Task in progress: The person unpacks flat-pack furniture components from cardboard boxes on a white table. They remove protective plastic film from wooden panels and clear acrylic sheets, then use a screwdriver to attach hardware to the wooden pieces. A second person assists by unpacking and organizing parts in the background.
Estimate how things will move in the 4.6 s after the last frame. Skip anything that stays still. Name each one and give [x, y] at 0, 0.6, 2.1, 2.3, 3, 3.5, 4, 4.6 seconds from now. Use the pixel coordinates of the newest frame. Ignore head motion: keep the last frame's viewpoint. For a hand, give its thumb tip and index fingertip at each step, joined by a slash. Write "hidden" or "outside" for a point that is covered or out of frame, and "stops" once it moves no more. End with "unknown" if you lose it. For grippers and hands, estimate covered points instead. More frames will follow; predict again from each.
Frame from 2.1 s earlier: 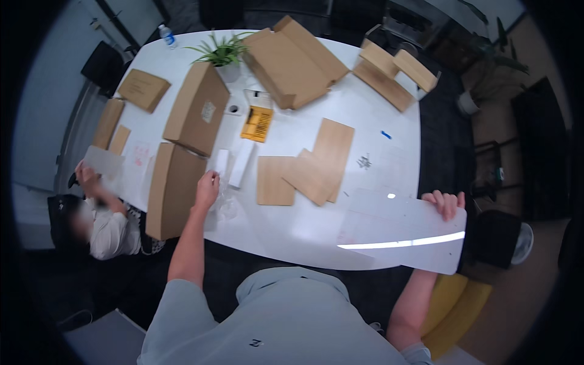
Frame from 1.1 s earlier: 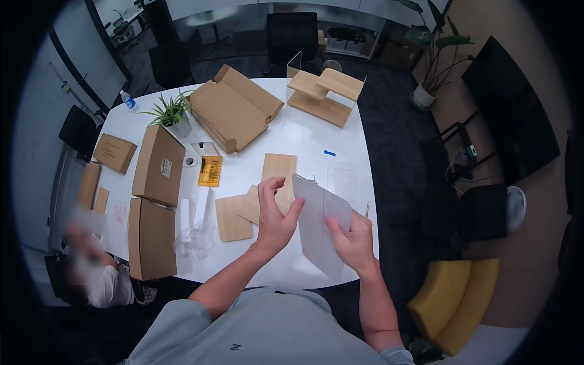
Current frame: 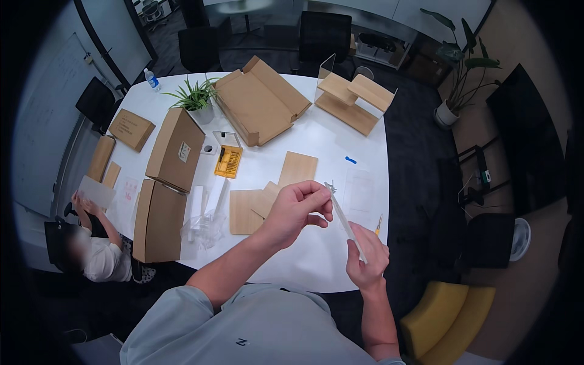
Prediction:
clear acrylic sheet: [347, 224] [338, 221] [333, 206] [337, 210] [384, 230] [345, 221] [327, 232] [321, 260]
translucent protective film: [347, 224] [336, 220] [306, 199] [314, 201] [190, 206] [198, 231] [193, 209] [193, 212]
small wooden panel: [266, 202] [266, 202] [266, 202] [266, 202] [266, 202] [266, 202] [266, 202] [283, 206]
left hand: [327, 189]/[328, 199] [319, 190]/[322, 199] [309, 237]/[306, 238] [329, 222]/[325, 222] [178, 209]/[186, 203] [190, 228]/[184, 222] [207, 224]/[194, 209] [276, 229]/[275, 210]
right hand: [354, 238]/[355, 226] [345, 240]/[347, 227] [374, 212]/[366, 215] [366, 215]/[359, 216] [419, 236]/[413, 238] [388, 232]/[383, 233] [351, 248]/[347, 244] [356, 265]/[351, 263]

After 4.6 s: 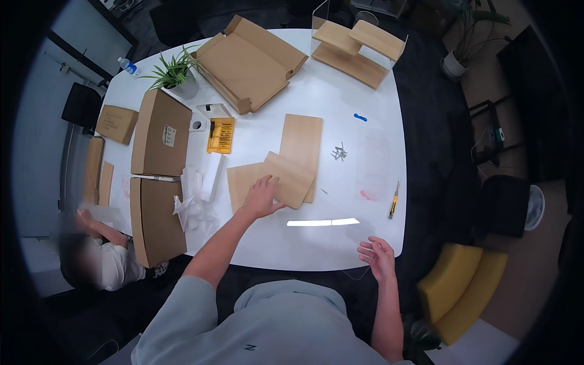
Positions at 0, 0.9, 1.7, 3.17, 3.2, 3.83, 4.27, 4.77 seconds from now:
clear acrylic sheet: [336, 237] [361, 233] [330, 238] [319, 193] [317, 193] [301, 183] [298, 181] [297, 179]
small wooden panel: [287, 180] [296, 167] [274, 178] [303, 181] [304, 182] [299, 184] stops
left hand: [283, 206]/[279, 184] [281, 180]/[283, 170] [256, 184]/[259, 176] [286, 185]/[288, 185] [286, 185]/[289, 185] [282, 185]/[291, 184] [262, 170]/[291, 184] [276, 174]/[290, 183]
right hand: [375, 242]/[369, 238] [404, 241]/[400, 236] [344, 212]/[338, 216] [338, 147]/[337, 154] [334, 145]/[334, 153] [308, 138]/[310, 146] [304, 138]/[307, 145] [304, 136]/[306, 144]

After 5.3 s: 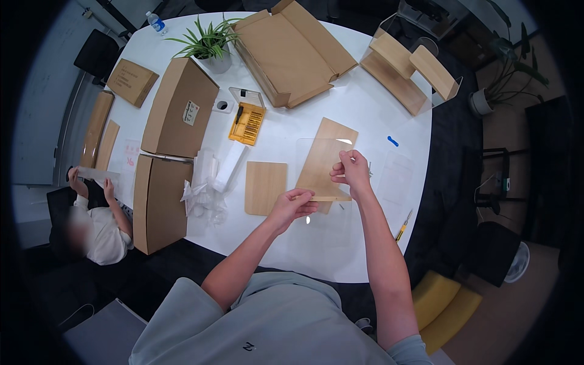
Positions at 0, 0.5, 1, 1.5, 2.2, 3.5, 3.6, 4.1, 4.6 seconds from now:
clear acrylic sheet: [324, 193] [324, 194] [324, 194] [319, 192] [325, 195] [317, 186] [316, 183] [300, 175] [302, 174]
small wooden panel: [325, 197] [324, 198] [326, 195] [325, 193] [327, 193] [320, 186] [318, 184] [307, 192] [309, 192]
small metal screw: [342, 206] [342, 206] [342, 206] [341, 201] [341, 193] hidden hidden hidden hidden
left hand: [309, 194]/[314, 195] [309, 193]/[313, 195] [308, 191]/[311, 194] [305, 188]/[308, 190] [313, 186]/[315, 189] [306, 184]/[307, 186] [303, 182]/[304, 184] [290, 174]/[292, 175] [293, 174]/[297, 176]

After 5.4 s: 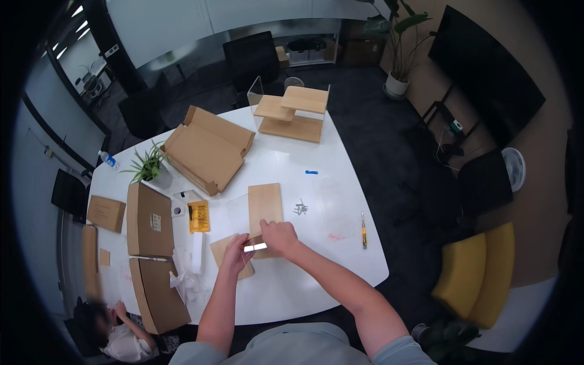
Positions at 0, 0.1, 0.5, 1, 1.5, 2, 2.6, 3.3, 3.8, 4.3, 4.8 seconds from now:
clear acrylic sheet: [250, 237] [252, 238] [253, 238] [255, 234] [259, 236] [253, 235] [257, 238] [262, 234] [256, 234] [261, 233] [265, 235]
small wooden panel: [258, 243] [260, 242] [259, 241] [257, 233] [263, 234] stops
yellow and black screwdriver: [363, 231] [363, 231] [363, 231] [363, 231] [363, 231] [365, 232] [368, 221] [320, 226] [313, 233] [307, 234] [275, 230]
left hand: [244, 235]/[246, 236] [246, 235]/[249, 235] [248, 235]/[250, 237] [248, 235]/[250, 237] [249, 238]/[251, 239] [242, 239]/[244, 241] [248, 237]/[250, 239] [252, 238]/[256, 240] [249, 238]/[252, 238] [251, 237]/[255, 238] [255, 236]/[259, 238]
right hand: [270, 234]/[270, 230] [271, 233]/[270, 229] [272, 232]/[272, 229] [272, 231]/[272, 228] [345, 223]/[353, 220] [362, 243]/[369, 240] [373, 228]/[376, 229] [328, 235]/[334, 234] [323, 241]/[329, 241] [317, 240]/[322, 237] [288, 231]/[294, 230]

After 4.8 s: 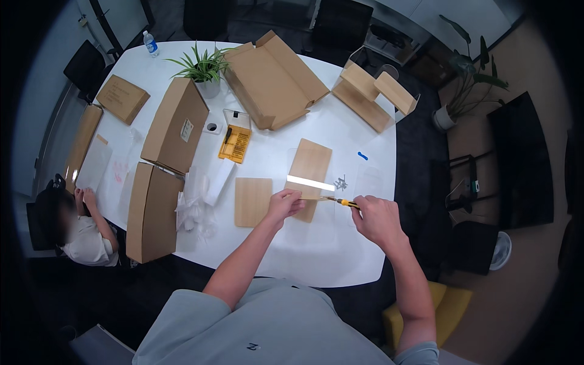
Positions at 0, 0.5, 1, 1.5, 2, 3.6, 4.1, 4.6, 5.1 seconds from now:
yellow and black screwdriver: [344, 202] [337, 198] [336, 195] [333, 193] [326, 194] [329, 192] stops
right hand: [358, 208]/[363, 210] [353, 204]/[359, 206] [354, 198]/[358, 199] [352, 191]/[354, 191] [343, 191]/[347, 192] [347, 194]/[347, 193] [345, 192]/[350, 195] [347, 193]/[347, 189] [349, 192]/[351, 193]

